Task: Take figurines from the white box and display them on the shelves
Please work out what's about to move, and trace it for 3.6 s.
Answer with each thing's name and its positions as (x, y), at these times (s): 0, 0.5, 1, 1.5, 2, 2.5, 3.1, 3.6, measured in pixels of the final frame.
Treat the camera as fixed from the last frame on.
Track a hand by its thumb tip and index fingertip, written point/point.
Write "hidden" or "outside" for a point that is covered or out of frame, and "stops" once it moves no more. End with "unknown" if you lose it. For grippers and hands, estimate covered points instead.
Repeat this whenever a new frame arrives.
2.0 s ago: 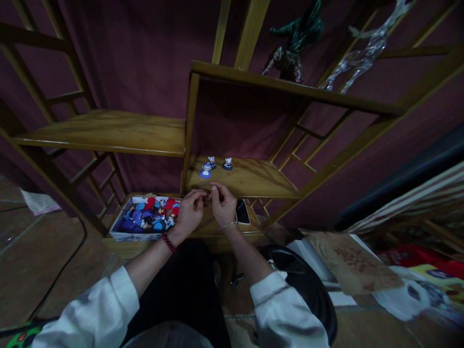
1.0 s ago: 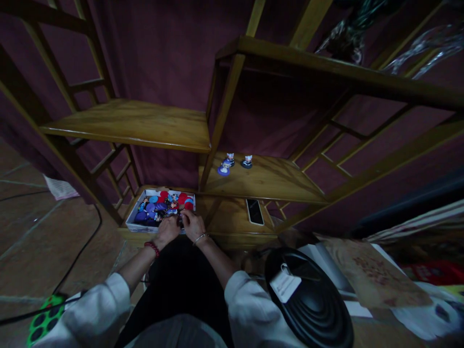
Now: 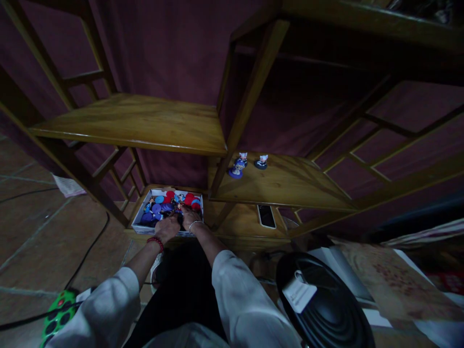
small white and purple figurine with round purple base: hidden hidden hidden hidden (182, 210) (188, 216) (185, 227) (184, 228)
left hand: (175, 223)/(178, 220) (176, 224)/(181, 219) (175, 225)/(180, 220) (174, 223)/(179, 216) (173, 221)/(177, 211) (184, 225)/(186, 213) (184, 237)/(186, 222) (184, 237)/(186, 229)
right hand: (185, 220)/(179, 207) (185, 218)/(181, 213) (184, 219)/(182, 209) (184, 219)/(182, 213) (185, 215)/(184, 206) (191, 219)/(188, 207) (188, 225)/(190, 216) (184, 227)/(188, 217)

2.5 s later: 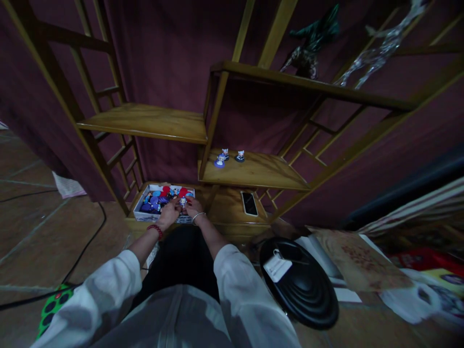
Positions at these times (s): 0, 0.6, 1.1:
left hand: (179, 208)/(181, 199) (179, 214)/(181, 204) (179, 214)/(181, 209)

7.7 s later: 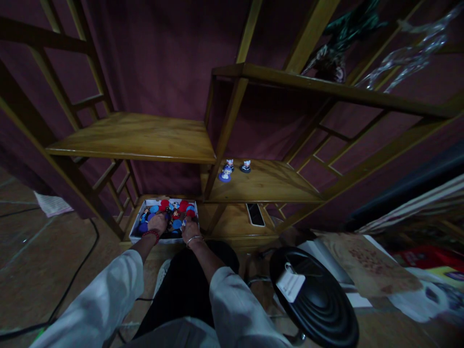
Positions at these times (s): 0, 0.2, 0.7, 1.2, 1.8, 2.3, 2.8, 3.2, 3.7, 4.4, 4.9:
left hand: (168, 218)/(168, 216) (167, 219)/(168, 216) (168, 219)/(168, 217) (170, 216)/(170, 214) (172, 213)/(175, 214) (175, 216)/(176, 218) stops

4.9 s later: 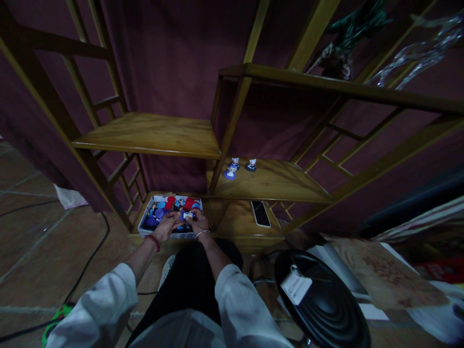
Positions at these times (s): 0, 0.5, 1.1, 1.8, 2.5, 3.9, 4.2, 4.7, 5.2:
small white and purple figurine with round purple base: (188, 216) (187, 215) (188, 216) (188, 218) (191, 217) (218, 229) (219, 230) (216, 233) (219, 230)
left hand: (182, 213)/(179, 216) (182, 212)/(180, 215) (184, 215)/(181, 216) (184, 217)/(182, 218) (186, 219)/(187, 213) (213, 229)/(214, 227) (213, 229)/(214, 228) (213, 232)/(215, 233) (216, 228)/(217, 229)
right hand: (187, 217)/(189, 214) (188, 217)/(189, 212) (188, 217)/(189, 213) (189, 219)/(189, 215) (192, 219)/(188, 214) (218, 230)/(214, 226) (218, 230)/(214, 226) (219, 234)/(212, 230) (223, 230)/(215, 225)

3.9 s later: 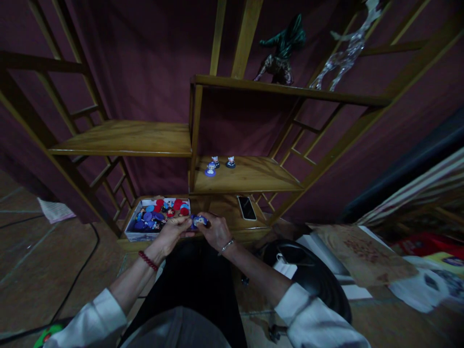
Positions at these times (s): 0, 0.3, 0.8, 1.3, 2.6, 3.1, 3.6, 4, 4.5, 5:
small white and purple figurine with round purple base: (199, 221) (200, 222) (196, 225) (199, 222) (208, 214) (209, 215) (207, 221) (206, 224) (211, 226) (212, 223)
left hand: (194, 221)/(196, 221) (194, 222)/(196, 222) (194, 224)/(196, 225) (195, 220)/(197, 221) (200, 215)/(202, 213) (202, 214)/(203, 215) (203, 219)/(206, 215) (204, 225)/(208, 221) (209, 230)/(213, 225) (208, 231)/(211, 220)
right hand: (198, 222)/(195, 219) (198, 222)/(195, 219) (198, 225)/(192, 223) (202, 221)/(195, 217) (209, 218)/(209, 211) (209, 217)/(208, 213) (210, 221)/(204, 216) (210, 225)/(202, 221) (212, 228)/(207, 223) (211, 227)/(208, 226)

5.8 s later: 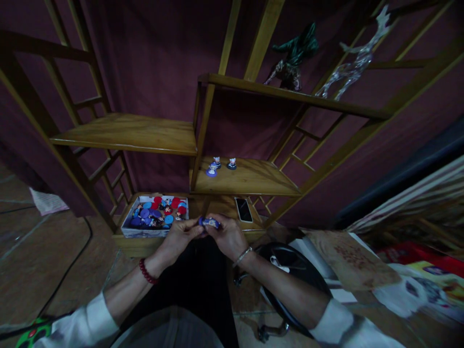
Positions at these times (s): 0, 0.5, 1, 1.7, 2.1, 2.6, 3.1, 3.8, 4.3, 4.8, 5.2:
small white and purple figurine with round purple base: (208, 222) (207, 220) (208, 212) (210, 210) (215, 207) (214, 203) (222, 198) (236, 177) (234, 170) (227, 169) (225, 170)
left hand: (206, 229)/(209, 220) (202, 223)/(207, 220) (201, 216)/(204, 212) (204, 215)/(206, 210) (209, 213)/(211, 206) (211, 209)/(210, 206) (221, 203)/(219, 199) (234, 190)/(235, 181) (237, 189)/(238, 180) (230, 184)/(229, 179) (229, 183)/(228, 178)
right hand: (208, 225)/(203, 222) (208, 221)/(202, 215) (208, 217)/(207, 206) (212, 215)/(209, 204) (215, 212)/(212, 202) (214, 212)/(214, 200) (219, 208)/(221, 194) (234, 184)/(234, 174) (233, 178)/(233, 166) (227, 176)/(227, 165) (226, 178)/(226, 163)

